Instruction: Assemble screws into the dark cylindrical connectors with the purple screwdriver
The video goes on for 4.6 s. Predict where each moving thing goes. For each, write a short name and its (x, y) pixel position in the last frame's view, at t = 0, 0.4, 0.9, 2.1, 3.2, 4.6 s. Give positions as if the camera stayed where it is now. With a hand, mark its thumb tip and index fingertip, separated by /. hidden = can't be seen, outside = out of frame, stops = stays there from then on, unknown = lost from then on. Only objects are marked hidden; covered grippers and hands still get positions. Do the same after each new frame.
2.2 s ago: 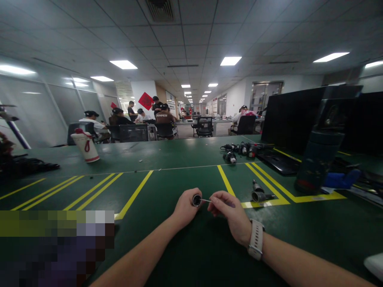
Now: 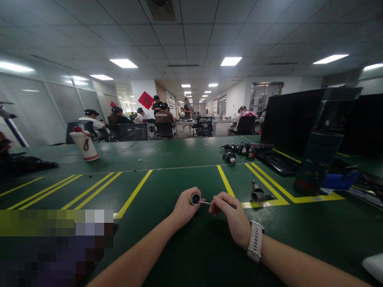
purple screwdriver: (218, 205) (218, 206) (218, 205) (218, 206) (219, 207) (221, 212)
dark cylindrical connector: (195, 199) (195, 199) (195, 198) (194, 198) (195, 198) (200, 206)
right hand: (213, 196)/(212, 209) (213, 198)/(211, 209) (212, 198)/(211, 210) (212, 198)/(210, 210) (209, 204)/(211, 206) (212, 203)/(217, 216)

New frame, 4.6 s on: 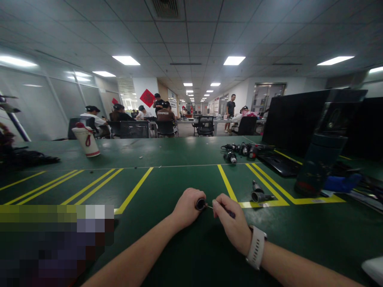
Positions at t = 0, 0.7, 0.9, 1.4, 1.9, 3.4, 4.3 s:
purple screwdriver: (221, 210) (220, 204) (219, 204) (219, 203) (222, 203) (243, 189) (247, 174)
dark cylindrical connector: (200, 204) (197, 199) (197, 199) (196, 198) (195, 196) hidden (241, 188)
left hand: (205, 204)/(205, 206) (204, 203)/(203, 203) (204, 203)/(203, 204) (205, 202)/(204, 202) (205, 197)/(200, 198) (217, 218)/(216, 188) (216, 211)/(215, 186)
right hand: (213, 201)/(217, 215) (216, 195)/(216, 208) (216, 194)/(216, 206) (217, 194)/(216, 205) (219, 195)/(218, 200) (236, 186)/(238, 183) (241, 169)/(243, 168)

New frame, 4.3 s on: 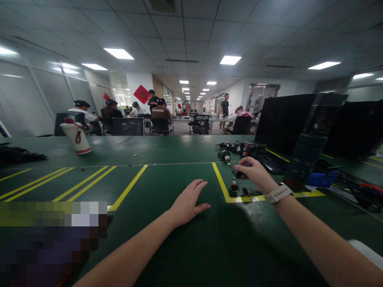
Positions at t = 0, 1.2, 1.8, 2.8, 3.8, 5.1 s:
purple screwdriver: (239, 171) (247, 173) (250, 191) (211, 166) (208, 193) (205, 197)
dark cylindrical connector: (249, 191) (249, 191) (254, 196) (188, 184) (184, 189) (184, 190)
left hand: (209, 206)/(208, 183) (209, 206)/(210, 185) (209, 205)/(210, 187) (196, 190)/(198, 186) (189, 192)/(194, 190) (187, 192)/(192, 193)
right hand: (234, 166)/(235, 166) (242, 176)/(243, 174) (257, 200)/(250, 198) (204, 172)/(202, 169) (206, 185)/(204, 198) (203, 192)/(202, 199)

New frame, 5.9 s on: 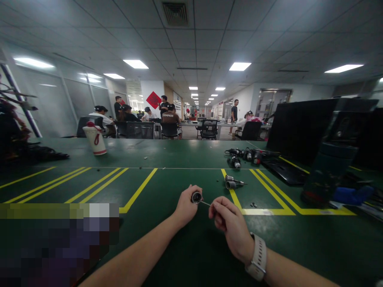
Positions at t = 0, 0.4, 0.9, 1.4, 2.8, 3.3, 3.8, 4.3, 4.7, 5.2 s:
purple screwdriver: (215, 206) (215, 207) (215, 207) (216, 207) (221, 202) (224, 207) (221, 204) (229, 203) (215, 210) (214, 221)
dark cylindrical connector: (196, 197) (196, 197) (197, 198) (197, 197) (202, 204) (202, 204) (200, 200) (201, 201) (196, 196) (196, 197)
left hand: (197, 200)/(203, 201) (198, 200)/(203, 201) (200, 202)/(204, 201) (200, 201)/(204, 201) (201, 205)/(208, 207) (202, 206)/(209, 208) (201, 204)/(207, 203) (202, 203)/(208, 203) (197, 198)/(201, 197) (199, 202)/(201, 193)
right hand: (212, 202)/(213, 210) (212, 202)/(211, 211) (211, 203)/(211, 214) (212, 202)/(211, 213) (221, 187)/(220, 204) (214, 195)/(218, 212) (217, 190)/(218, 207) (220, 193)/(223, 206) (210, 215)/(209, 215) (218, 227)/(209, 229)

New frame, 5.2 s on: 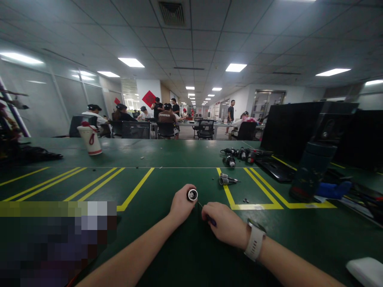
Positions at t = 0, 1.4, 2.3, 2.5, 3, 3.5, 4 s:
purple screwdriver: (208, 216) (228, 183) (256, 183) (239, 172) (233, 170) (226, 168) (220, 166)
dark cylindrical connector: (230, 162) (230, 162) (230, 162) (230, 162) (230, 162) (228, 161) (214, 172)
left hand: (195, 199)/(197, 191) (209, 207)/(207, 190) (208, 207)/(210, 194) (208, 206)/(210, 195) (207, 207)/(210, 196) (208, 207)/(211, 197) (208, 203)/(208, 192)
right hand: (212, 222)/(204, 223) (227, 188)/(223, 186) (251, 186)/(251, 183) (236, 177)/(235, 173) (217, 174)/(217, 172) (216, 174)/(217, 172) (211, 171)/(212, 168)

